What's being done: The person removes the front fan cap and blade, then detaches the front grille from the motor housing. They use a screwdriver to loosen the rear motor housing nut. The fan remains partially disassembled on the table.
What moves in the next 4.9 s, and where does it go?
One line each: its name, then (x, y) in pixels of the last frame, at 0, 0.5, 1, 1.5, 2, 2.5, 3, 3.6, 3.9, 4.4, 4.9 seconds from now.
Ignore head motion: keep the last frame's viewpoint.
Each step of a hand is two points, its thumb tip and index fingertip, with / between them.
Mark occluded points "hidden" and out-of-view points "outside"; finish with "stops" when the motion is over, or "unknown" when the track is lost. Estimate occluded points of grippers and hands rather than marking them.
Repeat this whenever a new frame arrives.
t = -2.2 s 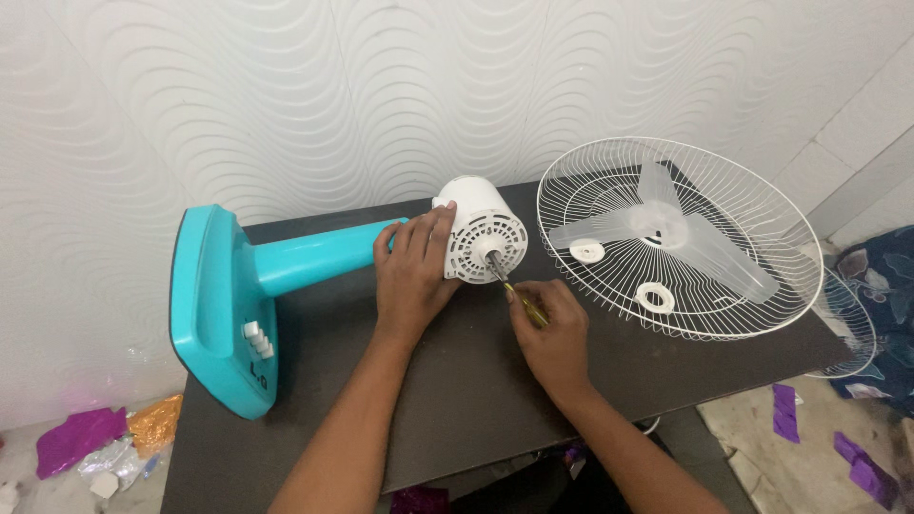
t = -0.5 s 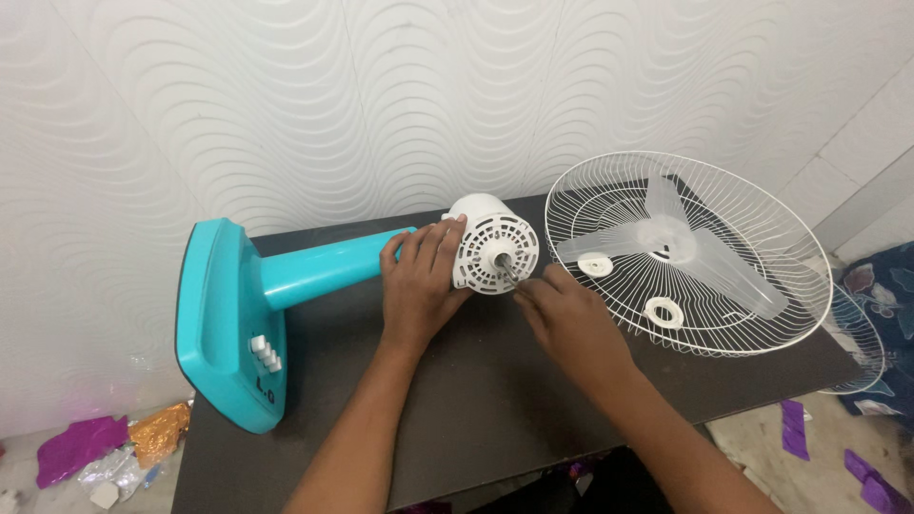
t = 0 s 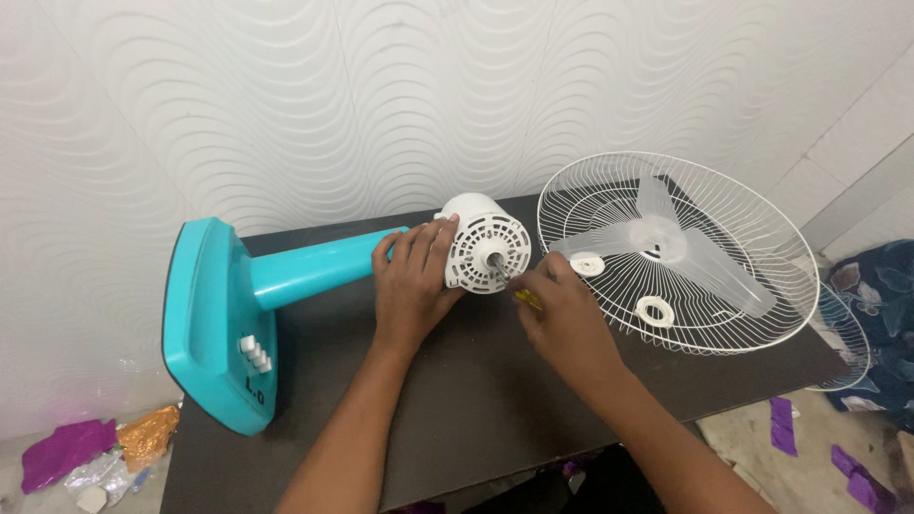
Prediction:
yellow-handled screwdriver: (521, 294) (522, 291) (513, 290) (513, 290) (515, 292) (516, 292) (513, 290) (522, 292) (526, 284) (526, 284) (532, 313)
right hand: (512, 301)/(518, 284) (511, 295)/(522, 287) (511, 299)/(521, 292) (512, 303)/(516, 286) (508, 300)/(519, 289) (508, 302)/(518, 293) (512, 307)/(513, 293) (521, 303)/(521, 284) (523, 293)/(521, 276) (526, 288)/(530, 278) (530, 323)/(527, 307)

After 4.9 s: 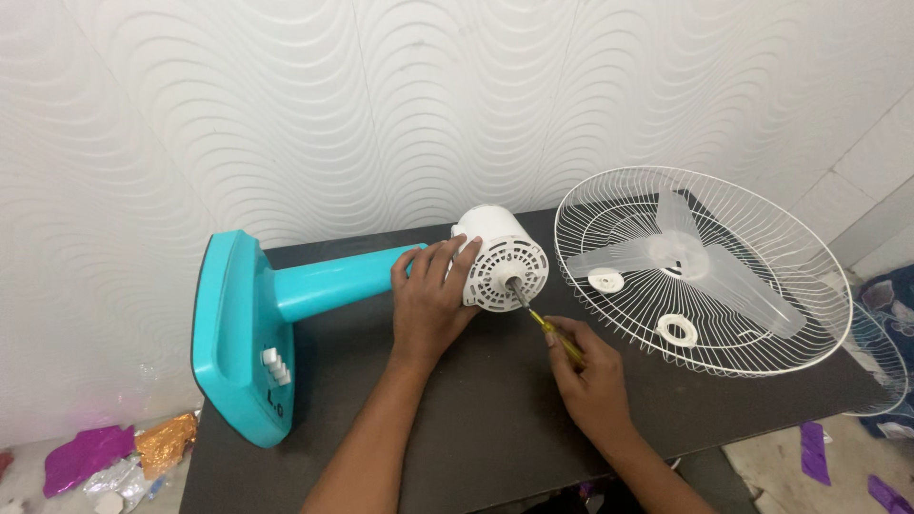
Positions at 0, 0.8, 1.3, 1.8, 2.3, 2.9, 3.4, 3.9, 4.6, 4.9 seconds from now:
right hand: (547, 339)/(545, 322) (542, 340)/(542, 315) (536, 342)/(541, 318) (530, 352)/(537, 326) (537, 344)/(545, 332) (541, 343)/(542, 325) (543, 343)/(545, 322) (542, 341)/(547, 318) (544, 339)/(541, 324) (539, 329)/(541, 306)

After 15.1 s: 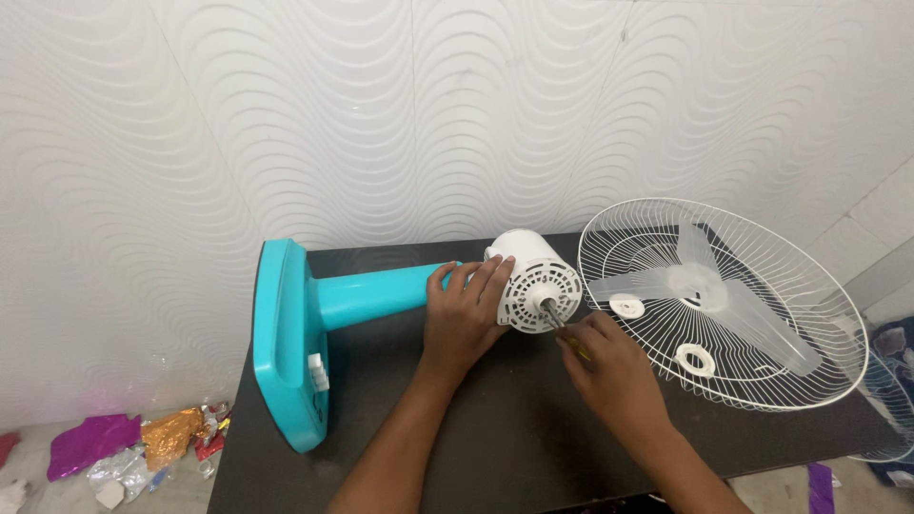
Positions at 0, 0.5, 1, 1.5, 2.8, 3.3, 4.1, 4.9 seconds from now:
yellow-handled screwdriver: (571, 341) (573, 339) (572, 338) (571, 335) (572, 345) (577, 344) (594, 337) (594, 326)
right hand: (561, 347)/(565, 335) (565, 349)/(566, 328) (565, 349)/(570, 328) (564, 346)/(572, 325) (567, 350)/(572, 335) (568, 348)/(571, 336) (583, 342)/(586, 323) (584, 330)/(588, 315)

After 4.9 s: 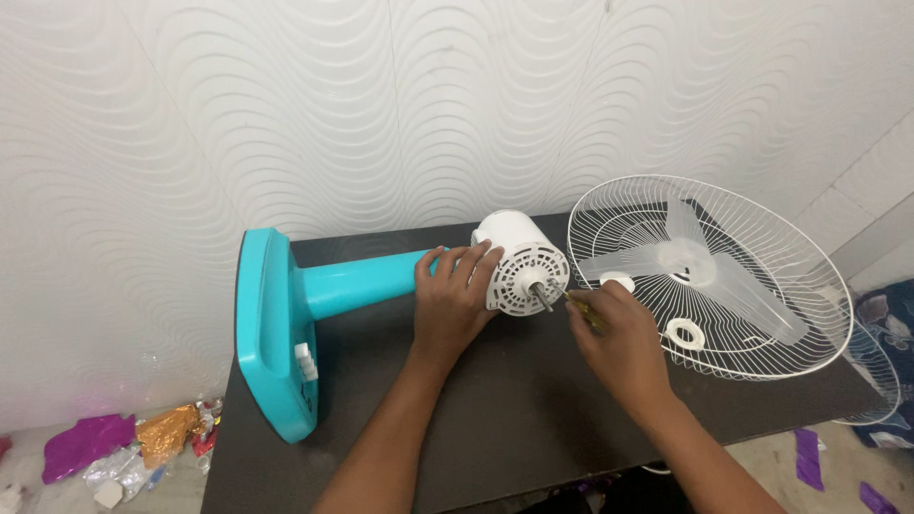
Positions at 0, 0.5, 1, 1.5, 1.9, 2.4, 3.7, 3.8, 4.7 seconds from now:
yellow-handled screwdriver: (578, 306) (569, 294) (569, 294) (565, 293) stops

